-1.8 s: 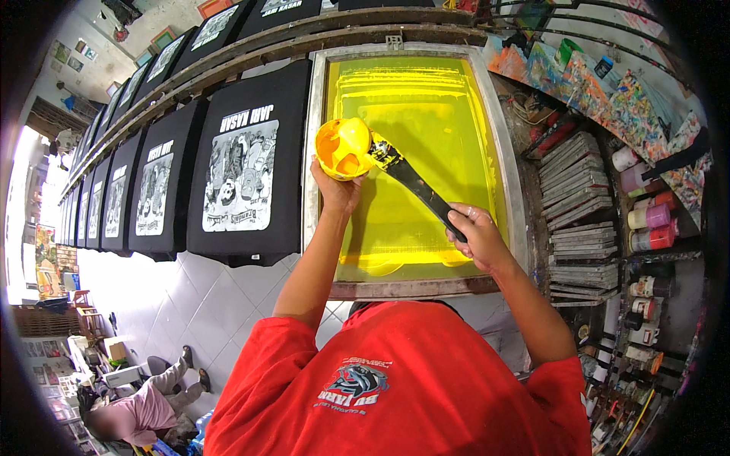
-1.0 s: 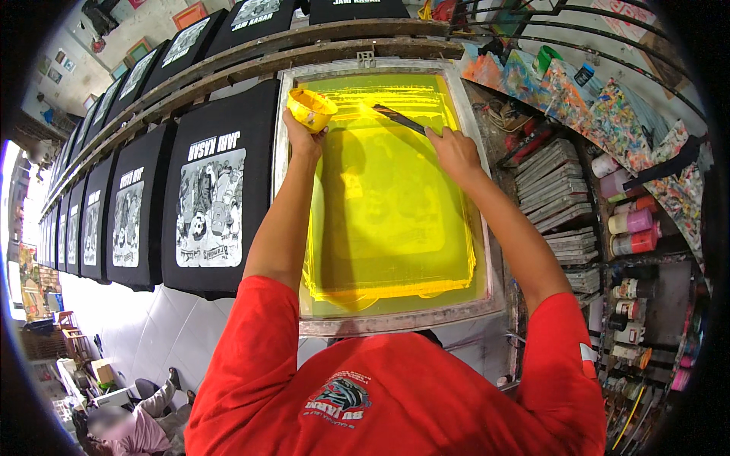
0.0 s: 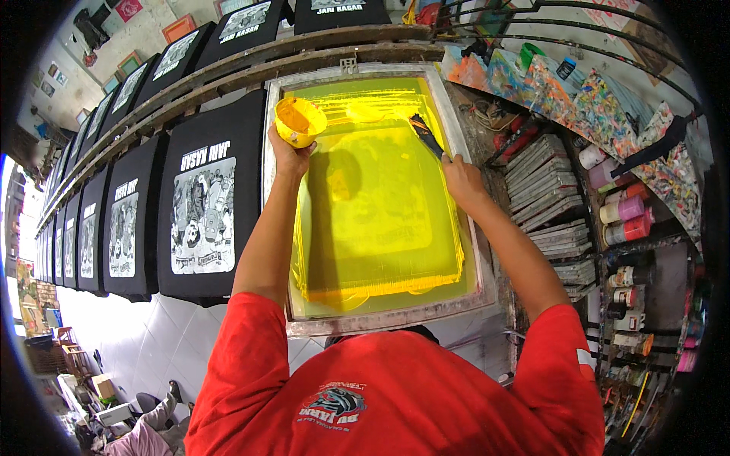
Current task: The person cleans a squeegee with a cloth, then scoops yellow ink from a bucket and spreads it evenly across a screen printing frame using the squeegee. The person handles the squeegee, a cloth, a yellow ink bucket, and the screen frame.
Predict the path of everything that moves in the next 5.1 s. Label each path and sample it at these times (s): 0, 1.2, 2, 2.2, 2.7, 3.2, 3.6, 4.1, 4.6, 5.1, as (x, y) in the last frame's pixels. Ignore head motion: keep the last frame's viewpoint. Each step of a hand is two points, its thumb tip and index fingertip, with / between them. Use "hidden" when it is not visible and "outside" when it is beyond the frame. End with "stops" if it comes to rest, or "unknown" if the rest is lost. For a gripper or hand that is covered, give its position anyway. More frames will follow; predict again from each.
small yellow ink tub: (299, 121) (353, 175) (322, 164) (307, 160) (289, 151) (296, 147) (288, 149) (263, 158) (259, 161) (277, 155)
black-handled ink spatula: (428, 138) (387, 175) (369, 168) (368, 188) (362, 217) (345, 222) (368, 185) (342, 130) (368, 124) (438, 137)
left hand: (272, 122)/(296, 115) (332, 152)/(358, 164) (288, 153)/(316, 144) (264, 146)/(301, 133) (240, 143)/(278, 122) (252, 147)/(284, 124) (254, 154)/(281, 138) (234, 165)/(258, 148) (228, 167)/(253, 152) (245, 158)/(272, 145)
right hand: (451, 169)/(449, 157) (426, 183)/(418, 173) (432, 193)/(431, 184) (432, 206)/(434, 200) (405, 244)/(397, 245) (384, 256)/(373, 262) (405, 216)/(397, 220) (370, 156)/(364, 141) (390, 135)/(396, 138) (450, 158)/(451, 150)

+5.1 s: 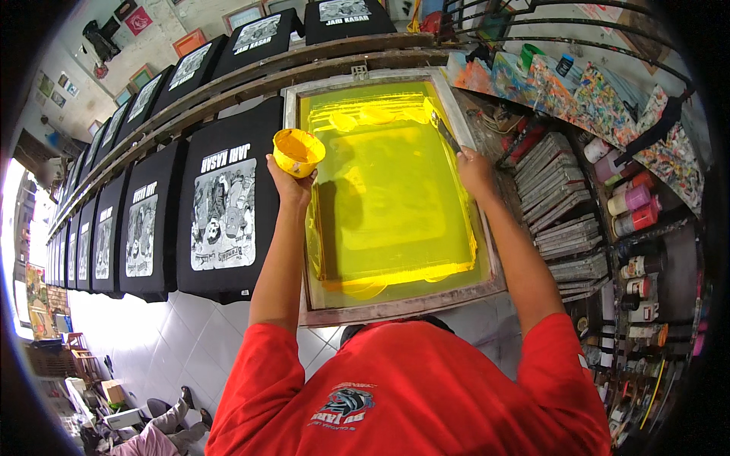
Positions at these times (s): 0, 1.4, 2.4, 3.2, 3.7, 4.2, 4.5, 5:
small yellow ink tub: (298, 153) (280, 162) (328, 169) (323, 178) (304, 162) (292, 164) (287, 157) (300, 171)
black-handled ink spatula: (447, 135) (428, 128) (418, 182) (376, 143) (341, 155) (327, 153) (328, 161) (323, 126)
left hand: (268, 155)/(293, 144) (251, 168)/(274, 155) (299, 161)/(327, 151) (293, 159)/(326, 155) (267, 159)/(300, 143) (257, 160)/(287, 142) (255, 153)/(285, 137) (279, 148)/(308, 150)
right hand: (459, 153)/(460, 146) (452, 154)/(447, 141) (469, 195)/(458, 189) (411, 127)/(415, 126) (415, 176)/(407, 158) (403, 167)/(391, 152) (406, 170)/(384, 154) (382, 93)/(351, 92)

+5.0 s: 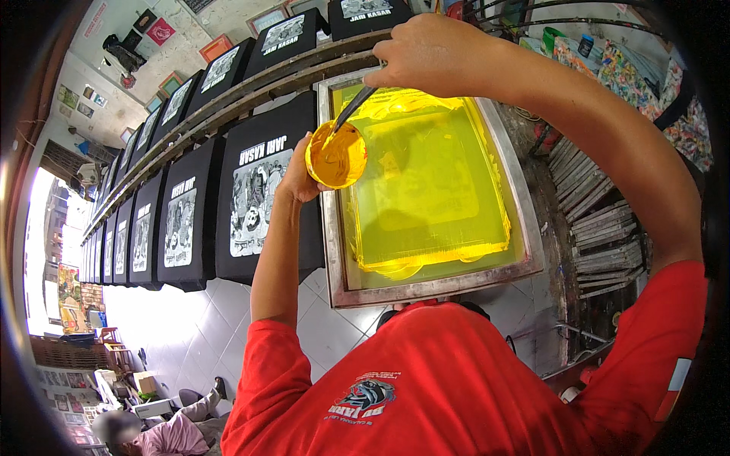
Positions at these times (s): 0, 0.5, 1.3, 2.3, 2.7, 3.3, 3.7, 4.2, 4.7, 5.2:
small yellow ink tub: (335, 155) (319, 144) (283, 129) (305, 112) (311, 128) hidden hidden hidden (334, 139) (312, 187)
black-handled ink spatula: (352, 106) (365, 104) (363, 196) (390, 177) (413, 147) (392, 196) (384, 207) (370, 192) (414, 148) (387, 116)
left hand: (314, 134)/(342, 135) (285, 133)/(312, 122) (233, 139)/(260, 96) (270, 137)/(274, 109) (254, 118)/(302, 99) unknown
right hand: (404, 73)/(376, 74) (416, 86)/(405, 76) (419, 229)/(415, 240) (449, 211)/(433, 222) (487, 182)/(478, 161) (456, 242)/(439, 250) (447, 252)/(431, 269) (420, 241)/(386, 245) (457, 180)/(448, 191) (423, 140)/(415, 125)

